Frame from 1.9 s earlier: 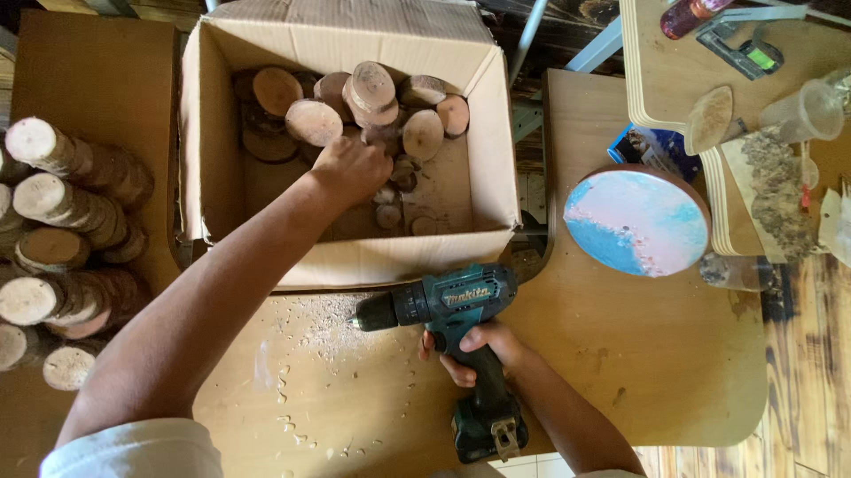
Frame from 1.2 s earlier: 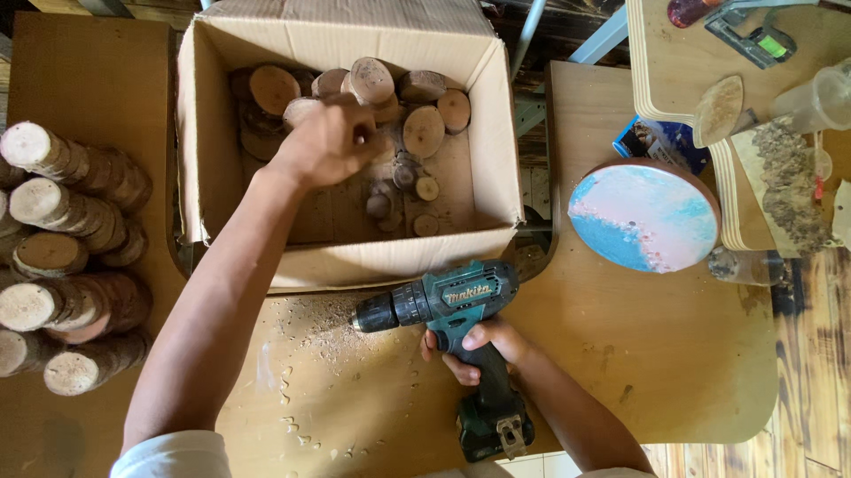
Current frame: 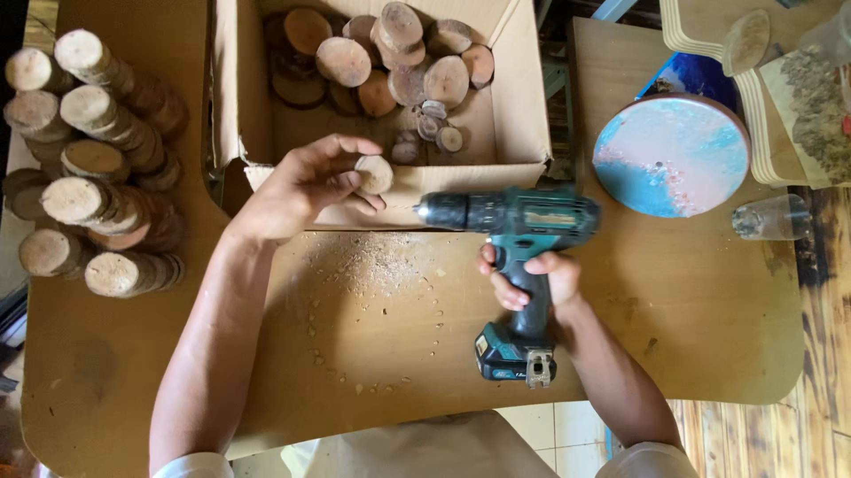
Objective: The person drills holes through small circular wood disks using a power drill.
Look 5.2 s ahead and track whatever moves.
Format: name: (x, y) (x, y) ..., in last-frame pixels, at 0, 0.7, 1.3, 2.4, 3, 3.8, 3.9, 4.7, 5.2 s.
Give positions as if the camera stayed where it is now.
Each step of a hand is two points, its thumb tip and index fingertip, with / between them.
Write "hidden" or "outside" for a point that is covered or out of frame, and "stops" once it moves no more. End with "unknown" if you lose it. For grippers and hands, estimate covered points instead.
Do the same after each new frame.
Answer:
teal cordless power drill: (529, 223) (544, 223) (548, 226) (546, 235) (545, 235) (542, 231) stops
small pale wood disk: (374, 174) (382, 181) (386, 187) (387, 188) stops
left hand: (356, 177)/(378, 152) (370, 196)/(390, 165) (374, 203)/(394, 171) (380, 212)/(388, 172) (387, 214)/(389, 177) (386, 216)/(389, 173) stops

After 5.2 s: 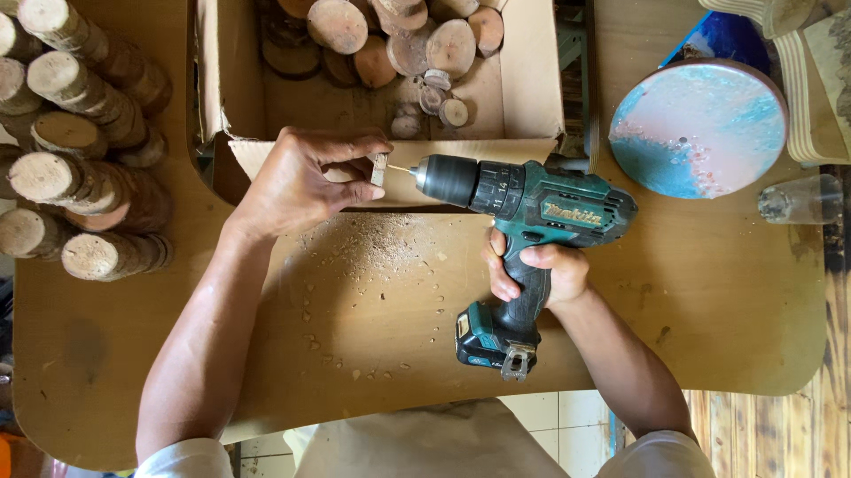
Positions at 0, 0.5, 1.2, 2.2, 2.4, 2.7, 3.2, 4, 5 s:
teal cordless power drill: (545, 208) (542, 207) (541, 213) (537, 214) (517, 217) (504, 216) (498, 216) (487, 215) (481, 217)
small pale wood disk: (379, 170) (381, 172) (393, 177) (335, 140) (339, 144) (339, 151) (364, 174) (71, 262) (79, 263)
left hand: (379, 194)/(389, 142) (384, 192)/(392, 144) (388, 203)/(402, 156) (316, 155)/(342, 107) (316, 159)/(338, 120) (316, 166)/(327, 132) (370, 204)/(358, 145) (115, 267)/(29, 244) (439, 94)/(445, 69)
right hand: (528, 261)/(498, 251) (524, 261)/(495, 251) (523, 269)/(495, 258) (534, 268)/(492, 254) (517, 267)/(476, 258) (506, 263)/(467, 258) (502, 261)/(464, 258) (494, 262)/(463, 264) (493, 263)/(448, 261)

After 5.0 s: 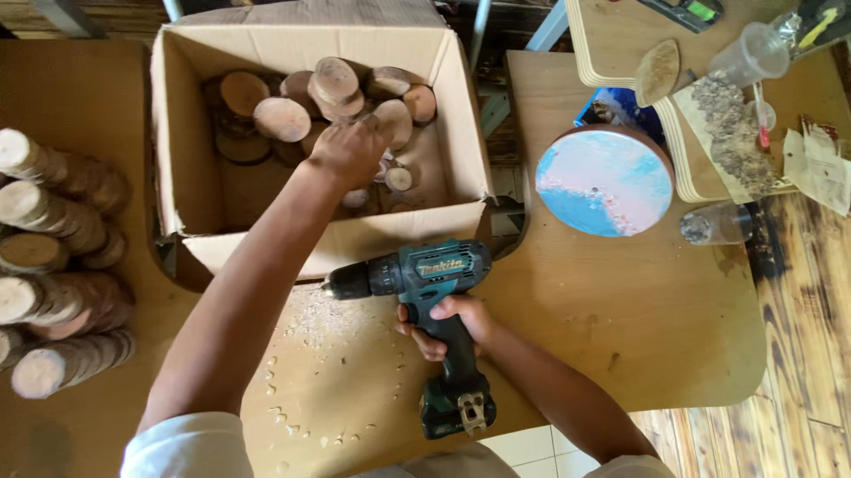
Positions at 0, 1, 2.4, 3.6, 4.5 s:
teal cordless power drill: (428, 274) (427, 278) (488, 299) stops
small wood disk with bark edge: hidden (323, 259) (329, 241) (336, 249) (334, 252)
left hand: (381, 164)/(385, 141) (309, 260)/(323, 236) (321, 272)/(335, 222) (320, 265)/(345, 231) (320, 268)/(345, 238)
right hand: (443, 316)/(403, 317) (429, 323)/(393, 321) (467, 355)/(436, 334) stops

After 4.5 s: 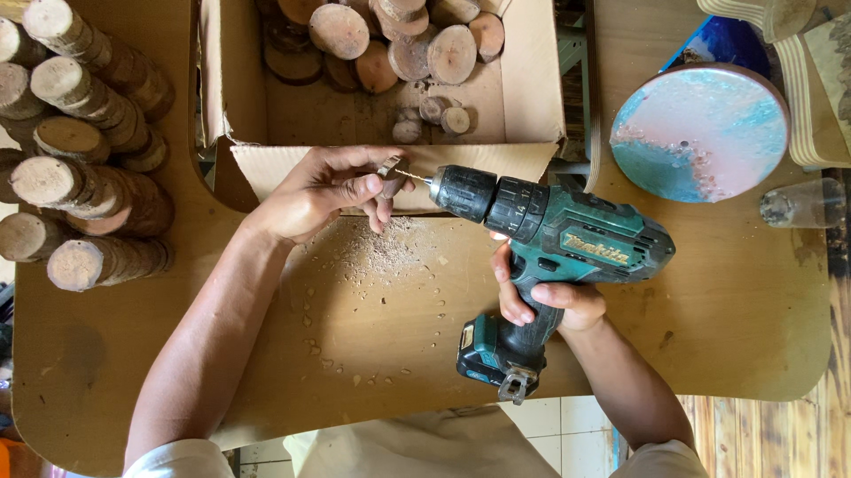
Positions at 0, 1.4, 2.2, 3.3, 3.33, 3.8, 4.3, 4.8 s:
teal cordless power drill: (565, 236) (532, 161) (533, 161) (528, 164) (525, 165) (523, 169) (540, 177) (555, 206)
small wood disk with bark edge: (391, 174) (341, 141) (349, 148) (363, 163) (367, 165) (366, 160) (361, 161) (315, 217)
left hand: (379, 184)/(406, 158) (347, 165)/(353, 111) (360, 171)/(363, 118) (368, 187)/(374, 149) (369, 188)/(374, 148) (371, 189)/(375, 131) (369, 189)/(375, 135) (330, 244)/(329, 175)
right hand: (534, 296)/(498, 268) (526, 214)/(484, 210) (528, 218)/(493, 212) (524, 219)/(490, 215) (522, 221)/(487, 217) (521, 223)/(484, 220) (535, 225)/(497, 222) (554, 254)/(510, 242)

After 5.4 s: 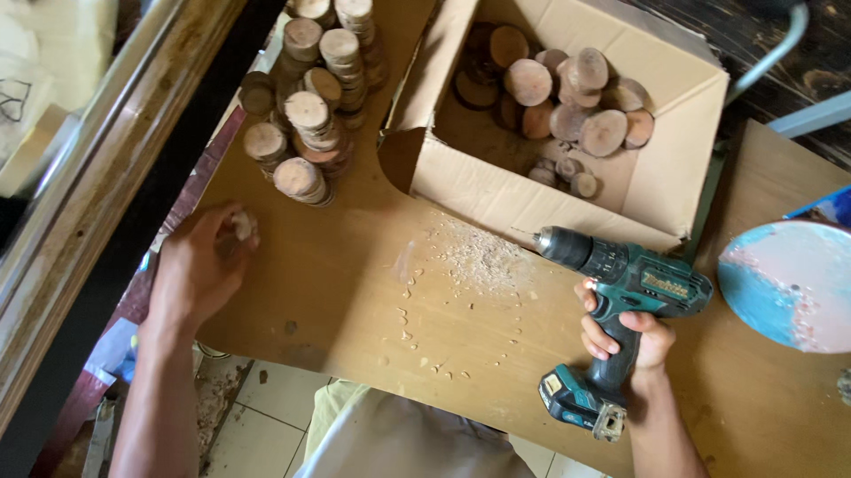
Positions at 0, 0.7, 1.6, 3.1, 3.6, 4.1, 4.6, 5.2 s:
teal cordless power drill: (636, 279) (620, 276) (618, 275) (623, 278) (652, 283) (688, 272) stops
small wood disk with bark edge: (242, 227) hidden hidden (302, 206) stops
small wood disk with rough bark: (568, 169) (568, 169) hidden (559, 188) (546, 178) (546, 187) stops
left hand: (248, 241)/(239, 206) (276, 204)/(250, 188) (583, 167)/(615, 152) (520, 188)/(571, 166) (520, 176)/(557, 152) (522, 188)/(554, 166) stops
right hand: (629, 320)/(594, 294) (618, 317)/(575, 291) (618, 315)/(572, 295) (619, 309)/(577, 294) (636, 327)/(601, 298) (652, 321)/(618, 288) stops

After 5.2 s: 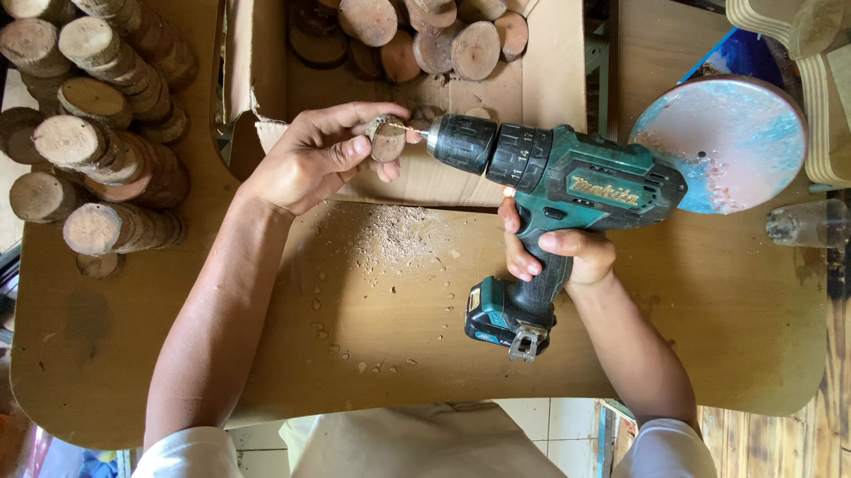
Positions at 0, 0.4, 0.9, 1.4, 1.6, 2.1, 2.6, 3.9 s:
teal cordless power drill: (572, 179) (567, 186) (568, 184) (567, 183) (566, 183) (558, 183) (553, 186) (554, 190)
left hand: (366, 141)/(400, 110) (378, 152)/(399, 116) (376, 166)/(391, 124) (376, 170)/(391, 123) (378, 171)/(393, 123) (382, 173)/(393, 127) (382, 174)/(393, 128) (393, 180)/(404, 122)

